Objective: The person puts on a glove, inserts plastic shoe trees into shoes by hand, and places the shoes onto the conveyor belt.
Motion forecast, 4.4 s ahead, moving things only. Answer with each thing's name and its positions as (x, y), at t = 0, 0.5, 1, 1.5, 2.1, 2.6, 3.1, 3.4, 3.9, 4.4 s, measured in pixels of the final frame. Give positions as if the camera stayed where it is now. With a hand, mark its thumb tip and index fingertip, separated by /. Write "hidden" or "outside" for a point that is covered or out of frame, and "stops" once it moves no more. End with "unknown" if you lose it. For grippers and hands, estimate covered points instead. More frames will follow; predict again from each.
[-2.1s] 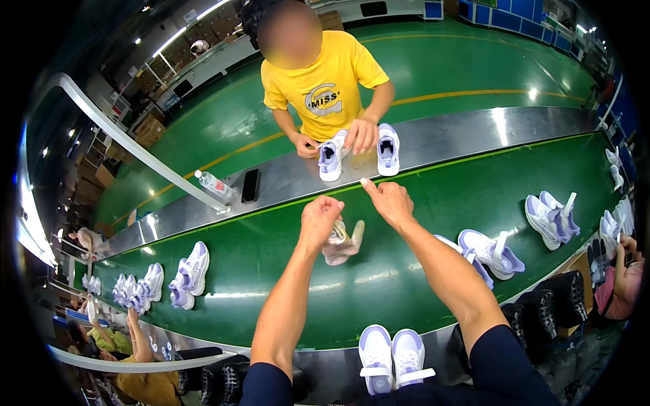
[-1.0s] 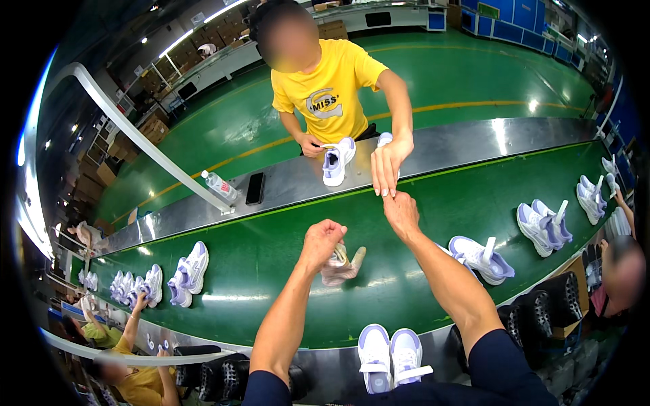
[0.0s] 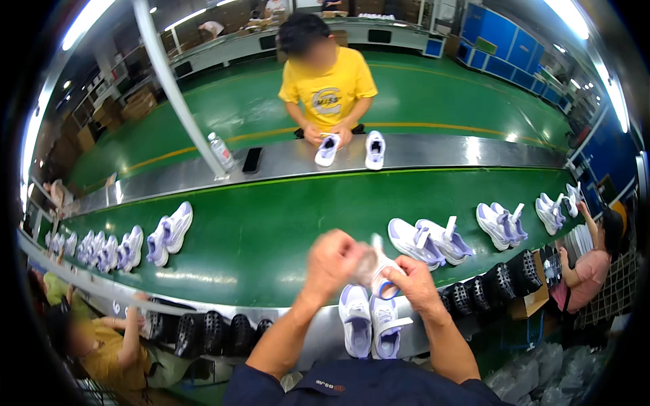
left hand: (364, 251)/(351, 247) (378, 313)/(377, 316) (370, 305)/(370, 309) (406, 346)/(401, 345) (419, 351)/(414, 351) (425, 357)/(419, 360) (430, 370)/(427, 372) (427, 380)/(424, 382) (420, 346)/(420, 336) (425, 323)/(424, 320)
right hand: (384, 271)/(384, 275) (376, 309)/(391, 293) (386, 339)/(385, 334) (407, 333)/(398, 323) (427, 330)/(430, 300) (431, 319)/(418, 300) (419, 310)/(396, 309) (400, 328)/(376, 324) (376, 306)/(391, 278) (384, 301)/(391, 273)

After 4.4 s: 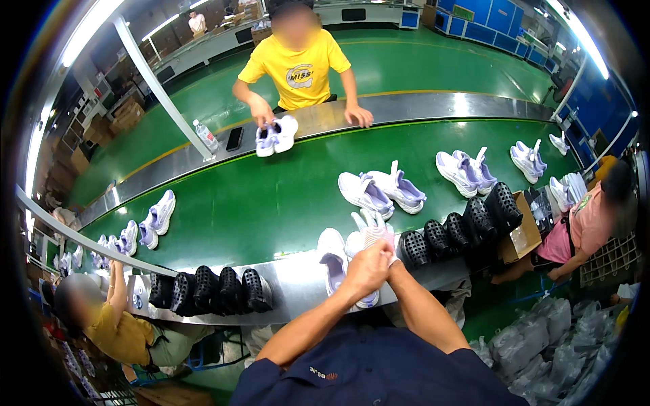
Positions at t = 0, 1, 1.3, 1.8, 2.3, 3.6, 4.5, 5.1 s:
white and lilac sneaker: (361, 266) (361, 266) (361, 266) (366, 254) (357, 247) stops
black perforated shoe tree: hidden hidden hidden hidden (184, 291) (184, 291) (182, 294) (316, 293)
left hand: (389, 255)/(388, 253) (403, 294)/(401, 292) (383, 314)/(383, 302) (366, 297)/(368, 286) (207, 305)/(201, 303) (331, 244)/(331, 247) (179, 310)/(166, 305) (296, 285)/(285, 269)
right hand: (354, 243)/(357, 214) (382, 262)/(389, 259) (405, 263)/(404, 274) (397, 279)/(390, 274) (357, 302)/(351, 308) (344, 249)/(343, 246) (333, 266)/(330, 264) (316, 286)/(309, 290)

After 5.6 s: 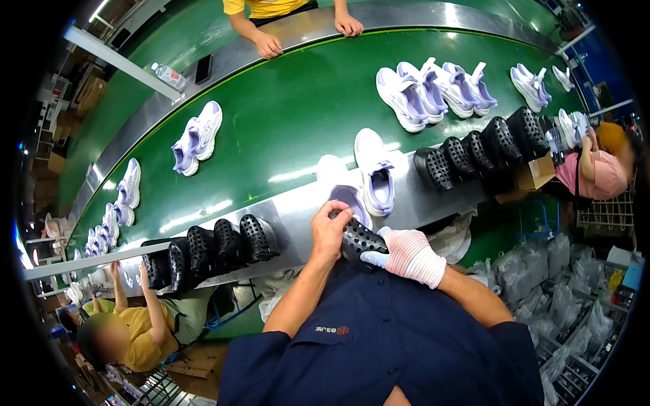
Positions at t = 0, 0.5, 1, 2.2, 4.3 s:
white and lilac sneaker: (339, 185) (335, 196) (336, 192) (339, 198) (274, 113)
white and lilac sneaker: (375, 171) (375, 171) (375, 171) (375, 171) (305, 101)
black perforated shoe tree: (361, 239) (355, 210) (353, 197) hidden (271, 108)
left hand: (351, 210)/(347, 209) (334, 196)/(329, 192) (347, 197)/(347, 190) (329, 166)/(326, 158) (325, 97)/(314, 88)
right hand: (365, 259)/(385, 245) (374, 225)/(382, 224) (359, 209)/(362, 205) (359, 223)/(358, 216) (347, 226)/(343, 174)

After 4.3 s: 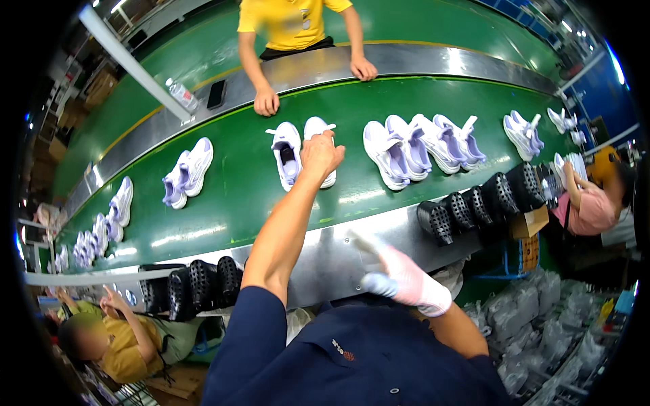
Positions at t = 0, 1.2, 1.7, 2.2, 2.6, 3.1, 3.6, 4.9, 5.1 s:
white and lilac sneaker: (320, 150) (396, 61) stops
white and lilac sneaker: (385, 155) (385, 155) (385, 155) (385, 155) (385, 155) (385, 155) (385, 155) (353, 242) (360, 240)
white and lilac sneaker: (407, 147) (407, 147) (407, 147) (407, 147) (407, 147) (407, 147) (407, 147) (386, 238) (392, 238)
left hand: (339, 148)/(328, 137) (427, 248)/(418, 245) (402, 263)/(385, 259) (401, 261)/(385, 250) (400, 266)/(396, 265) (376, 247)/(370, 239) (371, 255)/(366, 245) (361, 282)/(356, 259) (380, 269)/(374, 254)
right hand: (359, 284)/(355, 233) (434, 166)/(417, 156) (385, 244)/(385, 204) (371, 289)/(368, 268) (366, 284)/(365, 274) (394, 267)/(395, 266) (429, 218)/(430, 216) (504, 215)/(524, 206) (505, 213)/(520, 206)

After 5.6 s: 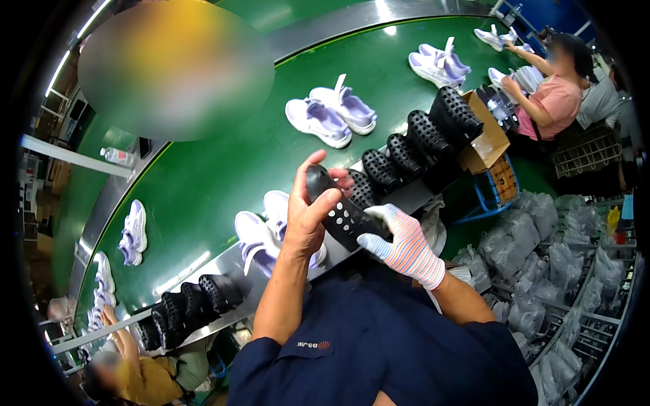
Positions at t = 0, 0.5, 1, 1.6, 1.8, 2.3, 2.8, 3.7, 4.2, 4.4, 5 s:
white and lilac sneaker: (256, 242) (256, 242) (256, 242) (256, 242) (256, 242) (256, 242) (256, 242) (256, 242) (253, 255) (246, 260) (246, 260)
white and lilac sneaker: (279, 210) (279, 210) (289, 227) (303, 230) (296, 218) (294, 210) (302, 222) (307, 219) (294, 234) (288, 239) (257, 252)
black perforated shoe tree: (343, 210) (322, 236) (310, 248) (314, 229) (315, 226) (318, 225) (320, 225) (320, 225) hidden hidden hidden
left hand: (332, 189)/(320, 154) (308, 215)/(290, 192) (291, 219)/(283, 217) (305, 221)/(299, 218) (311, 218)/(303, 216) (313, 221)/(307, 218) (321, 241)/(291, 224) (313, 232)/(303, 228) (289, 278)/(272, 270) (269, 290)/(259, 285) (170, 346)/(160, 346)
right hand: (360, 240)/(370, 214) (329, 255)/(347, 253) (323, 258)/(340, 253) (328, 241)/(333, 241) (319, 238)/(323, 230) (315, 237)/(315, 228) (329, 226)/(334, 208) (330, 229)/(331, 223) (322, 233)/(325, 225) (312, 237)/(318, 224) (289, 243)/(286, 236)

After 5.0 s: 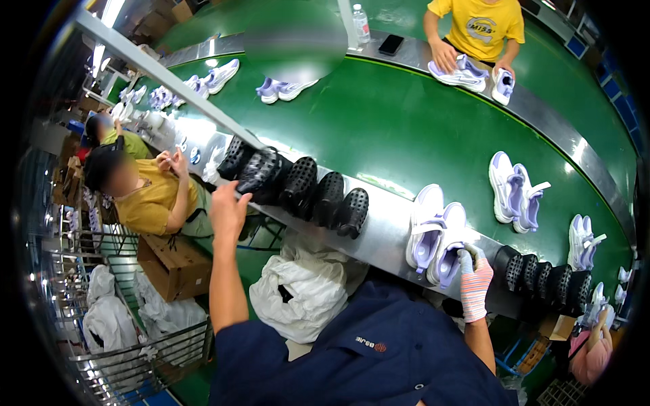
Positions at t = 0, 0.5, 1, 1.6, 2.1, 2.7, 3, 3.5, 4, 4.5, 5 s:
white and lilac sneaker: (425, 227) (425, 227) (425, 227) (422, 219) (417, 234) (410, 229) (409, 234) (413, 236) (408, 228) (413, 136) (421, 139)
white and lilac sneaker: (449, 245) (449, 245) (449, 245) (449, 245) (449, 245) (449, 245) (449, 245) (449, 245) (446, 238) (443, 148) (444, 151)
black perforated shoe tree: (258, 171) (431, 234) (416, 259) (420, 260) hidden hidden hidden hidden hidden (414, 139) (418, 134)
left hand: (248, 196)/(236, 184) (410, 272)/(410, 247) (425, 226)/(419, 226) (422, 227)/(427, 207) (428, 233)/(426, 225) (412, 197)/(406, 203) (409, 200)/(409, 185) (397, 264)/(392, 244) (417, 285)/(425, 260) (431, 172)/(427, 161) (489, 211)/(495, 195)
right hand: (465, 254)/(465, 246) (435, 243)/(424, 235) (415, 285)/(431, 268) (427, 274)/(434, 280) (422, 260)/(423, 254) (416, 246)/(418, 240) (407, 264)/(409, 256) (425, 272)/(428, 266) (426, 277)/(430, 272) (457, 285)/(459, 279) (463, 321)/(463, 318)

